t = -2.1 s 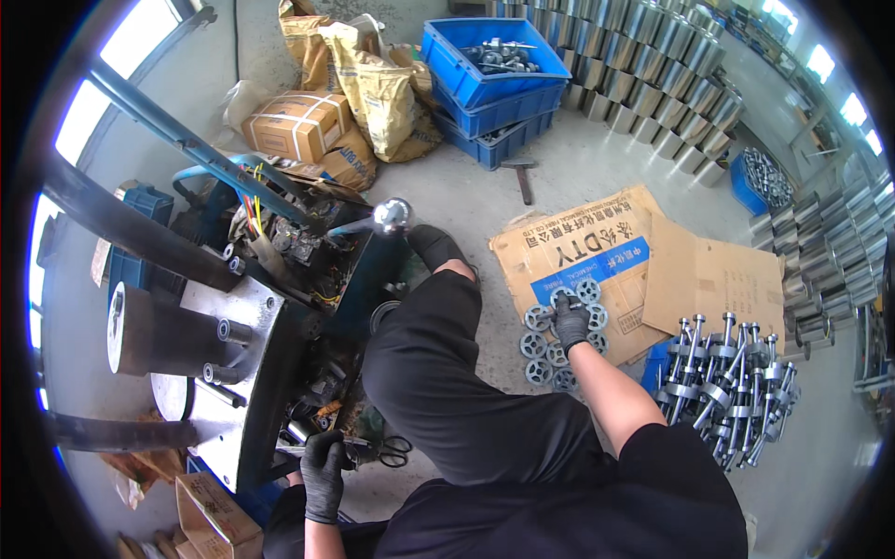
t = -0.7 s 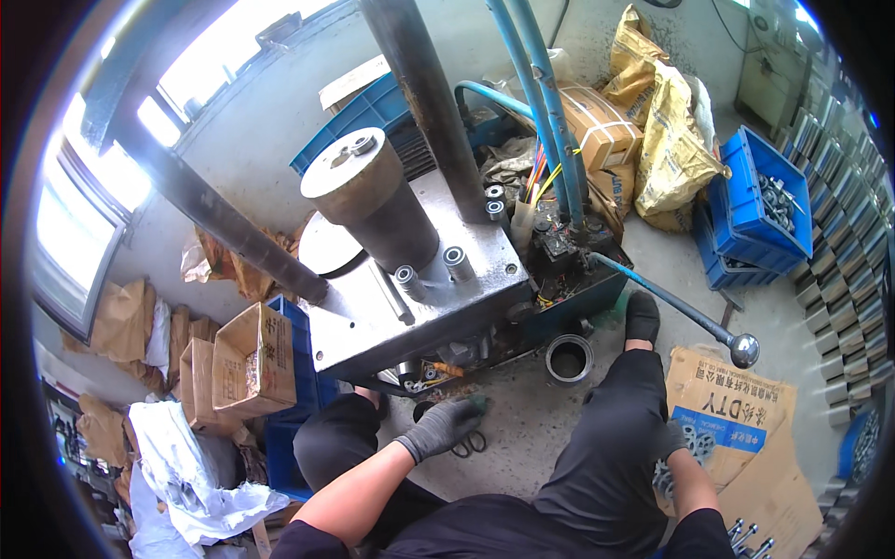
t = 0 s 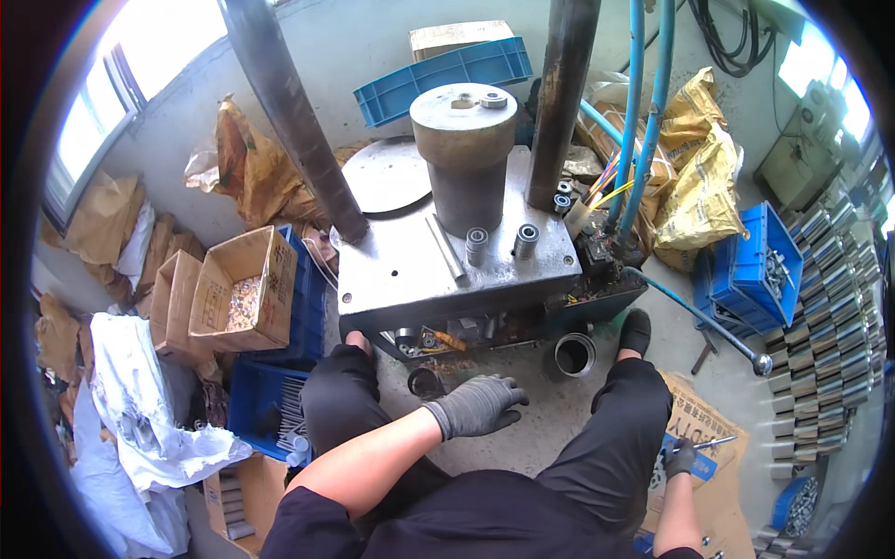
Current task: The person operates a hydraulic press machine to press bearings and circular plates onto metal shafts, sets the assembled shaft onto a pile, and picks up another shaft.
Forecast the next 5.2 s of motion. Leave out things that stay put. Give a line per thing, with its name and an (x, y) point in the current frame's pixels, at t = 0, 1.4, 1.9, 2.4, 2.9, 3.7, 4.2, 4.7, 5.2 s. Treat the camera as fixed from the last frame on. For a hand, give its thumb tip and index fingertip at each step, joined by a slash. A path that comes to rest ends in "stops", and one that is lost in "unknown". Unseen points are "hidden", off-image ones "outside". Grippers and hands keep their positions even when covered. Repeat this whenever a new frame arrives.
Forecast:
blue press lever with ball knob: (699, 316) (697, 304) (688, 301) (676, 299) (665, 294) (674, 302) (674, 329) (675, 320) (674, 332)
steel shaft: (709, 443) (489, 324) (475, 317) (407, 154) (439, 49) (442, 47) (455, 58) stops
round perforated metal plate: (671, 447) (519, 368) (500, 363) (455, 187) (463, 94) (463, 92) (476, 95) stops
long steel sleeve tube: (445, 247) (453, 249) (445, 230) (306, 92) outside outside (446, 3) (451, 4) (461, 1)
left hand: (510, 418)/(517, 401) (511, 336)/(512, 337) (497, 335)/(493, 332) (441, 163)/(436, 154) (463, 68)/(454, 70) (466, 62)/(462, 59) (476, 74)/(469, 71) stops
right hand: (675, 435)/(674, 438) (727, 340)/(737, 314) (713, 351)/(721, 322) (709, 357)/(712, 326) (694, 360)/(696, 335) (703, 369)/(703, 341) (690, 411)/(692, 388) (696, 398)/(697, 379) (694, 403)/(695, 392)

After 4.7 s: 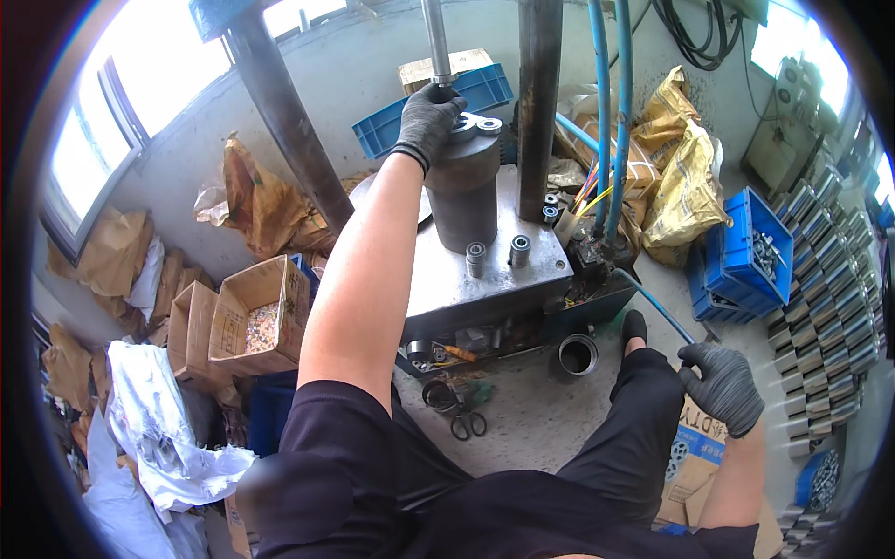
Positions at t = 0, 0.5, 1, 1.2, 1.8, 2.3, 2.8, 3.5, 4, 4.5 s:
blue press lever with ball knob: (663, 310) (660, 321) (661, 319) (660, 320) (661, 320) (663, 300) (668, 274) (661, 312) stops
steel shaft: (443, 84) (449, 85) (449, 84) (450, 85) (448, 85) (442, 90) (448, 88) (450, 109) stops
long steel sleeve tube: (435, 36) (438, 34) (440, 37) (441, 39) (441, 47) (436, 50) (440, 47) (445, 62) stops
left hand: (463, 103)/(458, 101) (465, 101)/(462, 98) (466, 102)/(462, 97) (467, 102)/(463, 97) (467, 102)/(463, 98) (465, 101)/(454, 94) (457, 88)/(446, 81) (440, 83)/(451, 80) (440, 93)/(454, 85) (438, 95)/(454, 92)
right hand: (687, 373)/(686, 357) (686, 379)/(686, 369) (689, 376)/(688, 367) (691, 377)/(689, 366) (691, 375)/(688, 365) (708, 317)/(704, 302) (715, 263)/(708, 245) (693, 369)/(690, 358) (691, 377)/(691, 371) (696, 368)/(690, 355)

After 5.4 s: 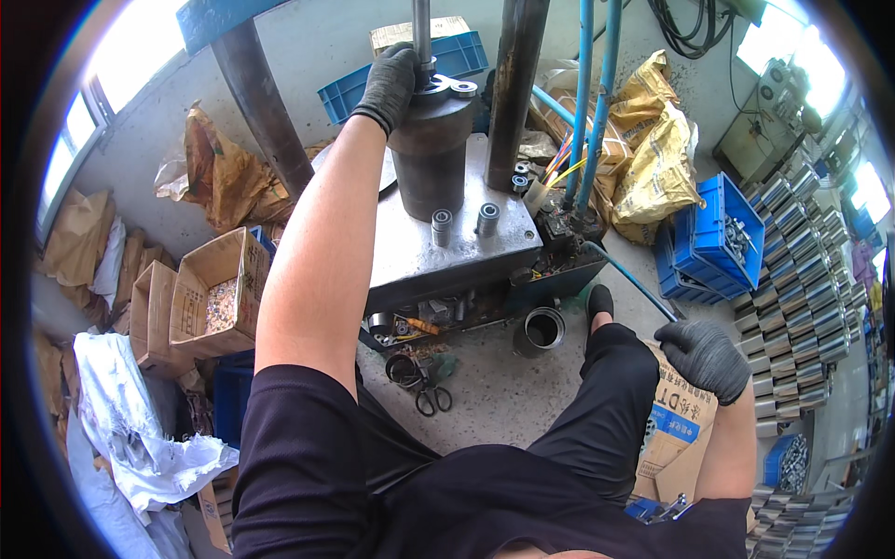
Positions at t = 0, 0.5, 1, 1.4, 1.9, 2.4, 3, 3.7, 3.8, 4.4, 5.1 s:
blue press lever with ball knob: (639, 288) (640, 287) (639, 281) (641, 213) (651, 194) (633, 191) (646, 259) (662, 274) stops
steel shaft: (424, 71) (424, 73) (424, 72) (399, 61) (403, 68) (391, 77) (422, 76) stops
round perforated metal plate: (435, 84) (435, 84) (435, 84) (414, 83) (416, 81) (404, 85) (422, 90) stops
long steel sleeve tube: (421, 28) (422, 27) (422, 26) (394, 12) (402, 18) (388, 25) (421, 32) stops
small ball bearing: (442, 217) (442, 217) (442, 217) hidden hidden hidden (444, 216) (439, 224) (440, 224) (442, 229) (526, 289)
left hand: (412, 58)/(430, 55) (414, 59)/(430, 58) (413, 57)/(429, 56) (401, 59)/(409, 56) (386, 62)/(402, 52) (380, 46)/(388, 55) (443, 229)/(440, 221) (440, 232)/(439, 226) (438, 234)/(437, 227) (442, 233)/(441, 225) (467, 220)/(460, 199)
right hand: (671, 343)/(666, 331) (671, 343)/(665, 333) (675, 329)/(671, 317) (685, 140)/(686, 139) (674, 117)/(676, 119) (670, 116)/(666, 114) (682, 264)/(685, 252) (499, 337)/(495, 324) (500, 335)/(496, 321) (506, 332)/(501, 318) (518, 306)/(525, 285)

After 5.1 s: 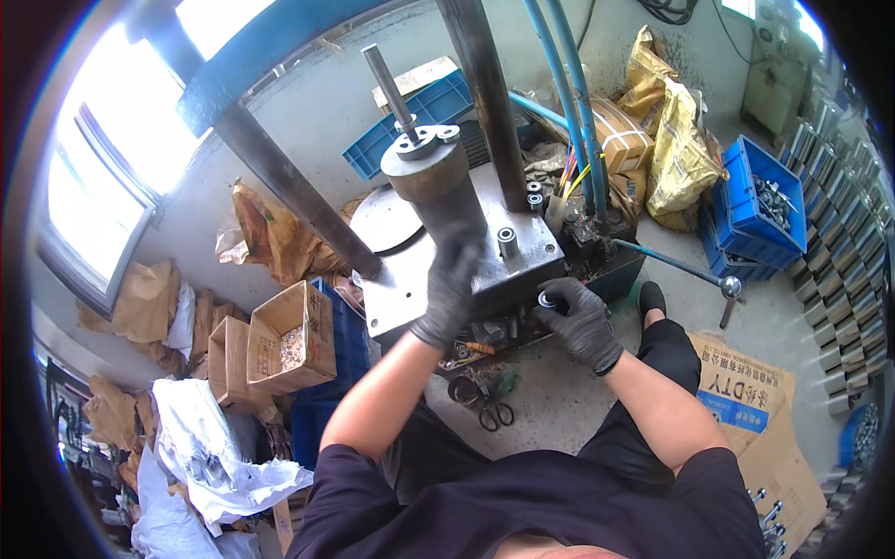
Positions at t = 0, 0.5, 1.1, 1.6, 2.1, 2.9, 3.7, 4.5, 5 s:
blue press lever with ball knob: (675, 263) (675, 263) (675, 263) (675, 263) (675, 263) (651, 254) (641, 188) (648, 191) (659, 249)
steel shaft: (410, 131) (405, 115) (418, 113) (383, 119) (417, 127) (418, 119) (416, 120) (427, 112) (427, 112)
round perforated metal plate: (415, 143) (427, 134) (445, 131) (402, 122) (401, 124) (407, 104) (400, 105) (426, 82) (425, 79)
long steel sleeve tube: (387, 84) (386, 77) (397, 71) (332, 90) (311, 144) (322, 79) (319, 82) (389, 34) (392, 36)
small ball bearing: (547, 299) (560, 279) (457, 125) hidden hidden (438, 137) stops
left hand: (475, 248)/(468, 230) (423, 106)/(411, 115) (421, 110)/(416, 110) (396, 110)/(376, 107) (384, 115)/(361, 121) (393, 92)/(387, 94) (388, 94)/(382, 95) (420, 70)/(409, 70) (422, 66)/(409, 67)
right hand: (541, 317)/(544, 296) (557, 294)/(559, 282) (458, 130)/(458, 118) (433, 137)/(434, 125) (435, 138)/(438, 111) (680, 276)/(680, 263) (634, 87)/(633, 65) (646, 103)/(650, 98) (695, 241)/(691, 215)

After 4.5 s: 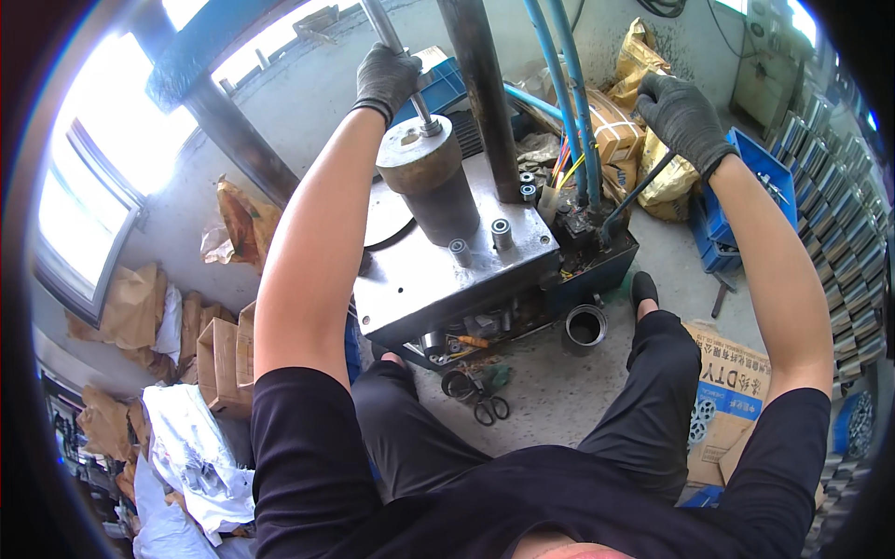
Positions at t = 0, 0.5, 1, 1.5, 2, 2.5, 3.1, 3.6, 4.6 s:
blue press lever with ball knob: (643, 183) (651, 242) (649, 257) (656, 269) (653, 265) (654, 232) (656, 231) (656, 272) (656, 267)
long steel sleeve tube: (380, 24) (384, 26) (379, 14) (379, 15) (382, 19) (388, 29) (396, 39) (391, 32) (388, 27)
right hand: (644, 96)/(647, 91) (694, 233)/(689, 208) (691, 299)/(681, 284) (689, 330)/(687, 321) (692, 320)/(685, 308) (686, 199)/(679, 183) (695, 202)/(690, 178) (697, 330)/(685, 317) (692, 317)/(685, 301)

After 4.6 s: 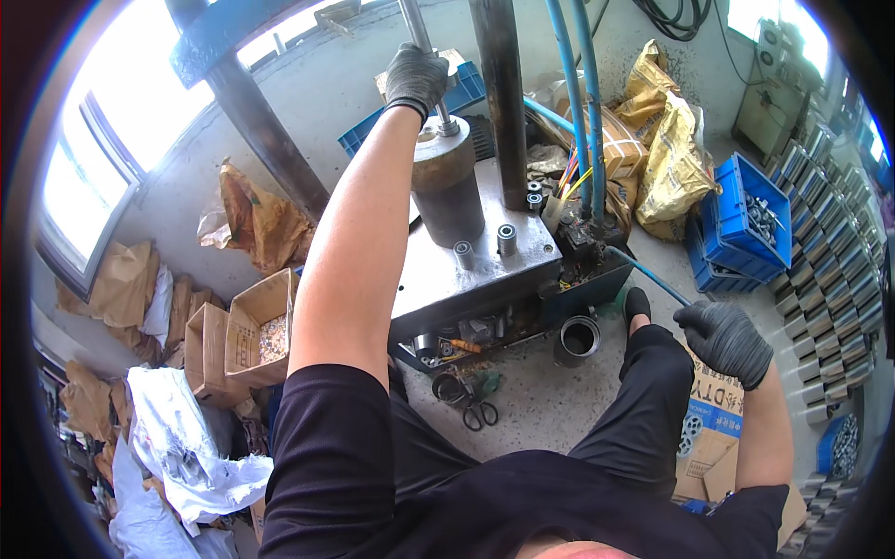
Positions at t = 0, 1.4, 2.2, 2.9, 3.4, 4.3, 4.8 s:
blue press lever with ball knob: (657, 281) (662, 230) (658, 219) (680, 270) stops
steel shaft: (441, 110) (443, 112) (465, 245) (496, 305) (483, 356) (695, 422) hidden
round perforated metal plate: (442, 77) (442, 78) (488, 243) (481, 287) (479, 332) (700, 400) hidden
long steel sleeve tube: (415, 24) (420, 34) (360, 258) (431, 260) (476, 274) stops
small ball bearing: (449, 130) (449, 130) (493, 244) (519, 318) (474, 374) (667, 431) hidden
left hand: (438, 58)/(424, 60) (442, 60)/(427, 60) (483, 234)/(475, 213) (466, 266)/(484, 268) (475, 294)/(496, 311) (557, 366)/(571, 345) (554, 384)/(564, 363)
right hand: (690, 331)/(684, 315) (690, 168)/(689, 158) (680, 150)/(675, 139) (535, 396)/(529, 385) (530, 361)/(525, 352) (723, 393)/(712, 387) unknown

